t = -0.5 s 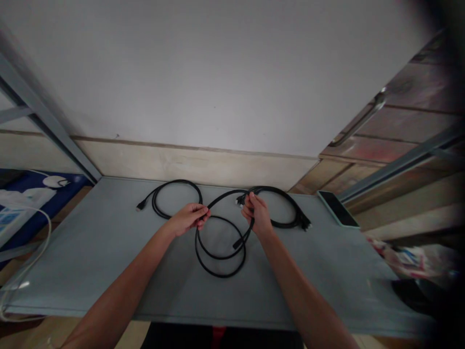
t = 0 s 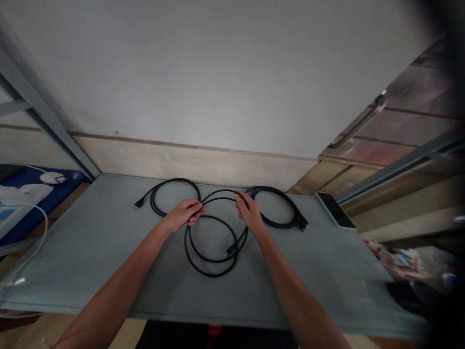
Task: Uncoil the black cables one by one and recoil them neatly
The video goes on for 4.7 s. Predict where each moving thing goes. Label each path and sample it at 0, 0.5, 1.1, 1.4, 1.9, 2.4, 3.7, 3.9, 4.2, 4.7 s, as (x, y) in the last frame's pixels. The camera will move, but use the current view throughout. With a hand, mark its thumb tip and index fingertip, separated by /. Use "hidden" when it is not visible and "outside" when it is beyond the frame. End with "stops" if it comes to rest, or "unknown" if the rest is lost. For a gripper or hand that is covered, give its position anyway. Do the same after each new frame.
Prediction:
black HDMI cable: (217, 234) (215, 242) (222, 225) (219, 227) (218, 243) (216, 249) (217, 236) (216, 248) (215, 259) (219, 233)
left hand: (204, 204)/(203, 212) (208, 206)/(207, 214) (206, 202)/(204, 212) (205, 201)/(206, 209) (211, 210)/(215, 210) (204, 223)/(190, 220) (207, 201)/(207, 210) (211, 211)/(212, 215) (214, 213)/(215, 208) (207, 205)/(206, 212)
right hand: (236, 197)/(232, 195) (224, 208)/(224, 214) (254, 190)/(253, 199) (241, 196)/(238, 203) (225, 213)/(222, 219) (220, 222)/(220, 222) (228, 208)/(226, 210) (216, 219)/(211, 209) (214, 221)/(210, 222) (231, 205)/(229, 205)

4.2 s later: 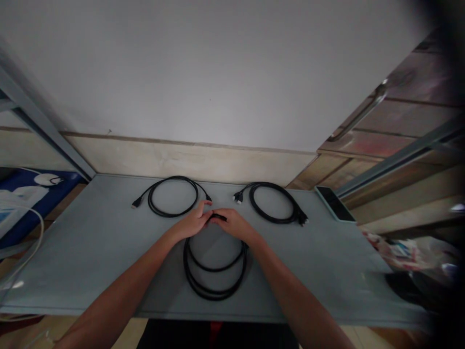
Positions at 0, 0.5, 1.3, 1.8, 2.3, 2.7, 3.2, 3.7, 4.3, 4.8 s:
black HDMI cable: (215, 256) (218, 230) (222, 219) (200, 208) (179, 203) (174, 194) (173, 192) (172, 195) stops
left hand: (212, 211)/(213, 206) (205, 202)/(204, 210) (205, 201)/(198, 212) (185, 190)/(183, 194) (163, 184)/(163, 183) (153, 181)/(153, 177) (154, 182)/(155, 176) (152, 187)/(152, 182) (146, 186)/(143, 190) (202, 203)/(208, 197)
right hand: (213, 219)/(208, 220) (230, 201)/(228, 202) (238, 193)/(239, 201) (223, 194)/(222, 201) (202, 199)/(201, 199) (198, 189)/(195, 190) (199, 186)/(199, 176) (194, 190)/(199, 185) (249, 191)/(243, 184) (253, 187)/(250, 186)

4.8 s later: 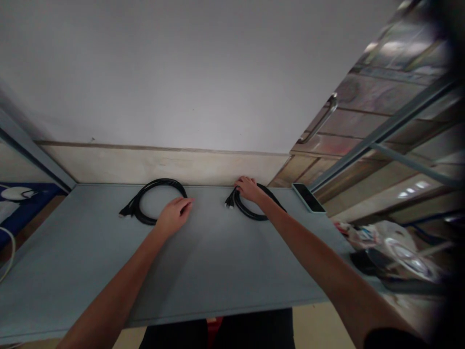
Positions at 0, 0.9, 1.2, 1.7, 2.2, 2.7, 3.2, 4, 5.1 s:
black HDMI cable: (256, 201) (255, 198) (257, 194) (264, 198) (238, 224) (230, 217) (237, 209) (239, 214) (222, 223)
left hand: (190, 205)/(196, 200) (190, 207)/(195, 204) (191, 207)/(195, 204) (195, 208)/(199, 208) (196, 205)/(198, 199) (185, 217)/(188, 216) (163, 216)/(168, 218) (178, 237)/(181, 238) (195, 205)/(198, 205)
right hand: (238, 187)/(236, 187) (250, 174)/(246, 174) (257, 166)/(253, 164) (270, 148)/(264, 145) (219, 204)/(218, 207) (225, 211)/(220, 209) (248, 197)/(244, 195) (244, 205)/(240, 204) (219, 210)/(214, 208)

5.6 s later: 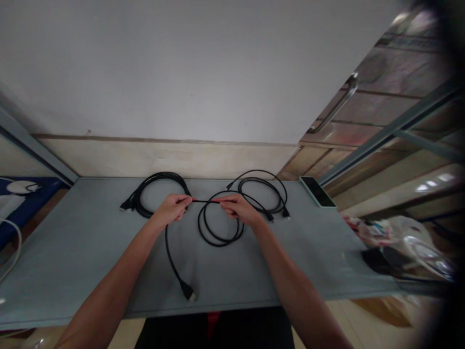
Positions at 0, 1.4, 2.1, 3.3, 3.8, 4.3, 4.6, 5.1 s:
black HDMI cable: (217, 220) (206, 222) (212, 225) (207, 234) (212, 241) (208, 236) (205, 226) (205, 226)
right hand: (221, 205)/(213, 201) (218, 202)/(210, 193) (232, 195)/(224, 193) (226, 202)/(222, 198) (219, 206)/(213, 202) (230, 205)/(220, 200) (240, 207)/(229, 201) (246, 198)/(238, 193)

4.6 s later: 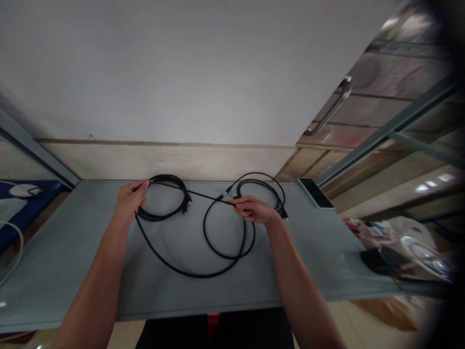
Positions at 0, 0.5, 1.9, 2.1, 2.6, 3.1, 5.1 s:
black HDMI cable: (203, 228) (204, 228) (203, 239) (202, 236) (202, 240) (201, 238) (200, 242)
left hand: (152, 183)/(153, 182) (162, 187)/(164, 187) unknown
right hand: (238, 208)/(228, 203) (244, 199)/(236, 194) (249, 194)/(243, 190) (250, 194)/(246, 190) (239, 207)/(237, 208) (226, 202)/(222, 196) (238, 207)/(237, 207)

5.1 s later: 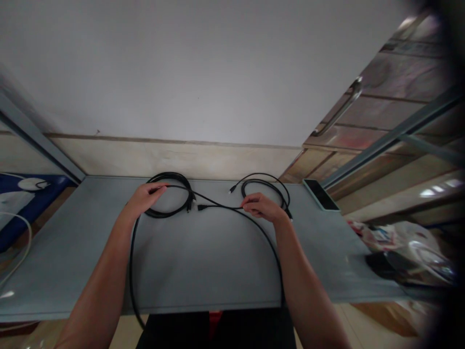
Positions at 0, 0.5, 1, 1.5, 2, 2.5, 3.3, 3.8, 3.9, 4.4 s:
black HDMI cable: (205, 240) (204, 242) (202, 241) (203, 243) (202, 243) (203, 242) (207, 239) (208, 235) (210, 233) (214, 234)
left hand: (170, 192)/(172, 189) (189, 203)/(191, 202) (194, 202)/(196, 203) (193, 203)/(194, 205) (191, 199)/(191, 201) (195, 202)/(196, 203) (176, 191)/(177, 191) (172, 188)/(174, 185) (171, 189)/(175, 183) (178, 187)/(179, 182)
right hand: (243, 207)/(242, 207) (237, 205)/(235, 205) (238, 197)/(233, 192) (238, 195)/(233, 193) (233, 194)/(229, 191) (224, 205)/(220, 206) (267, 180)/(264, 181) unknown

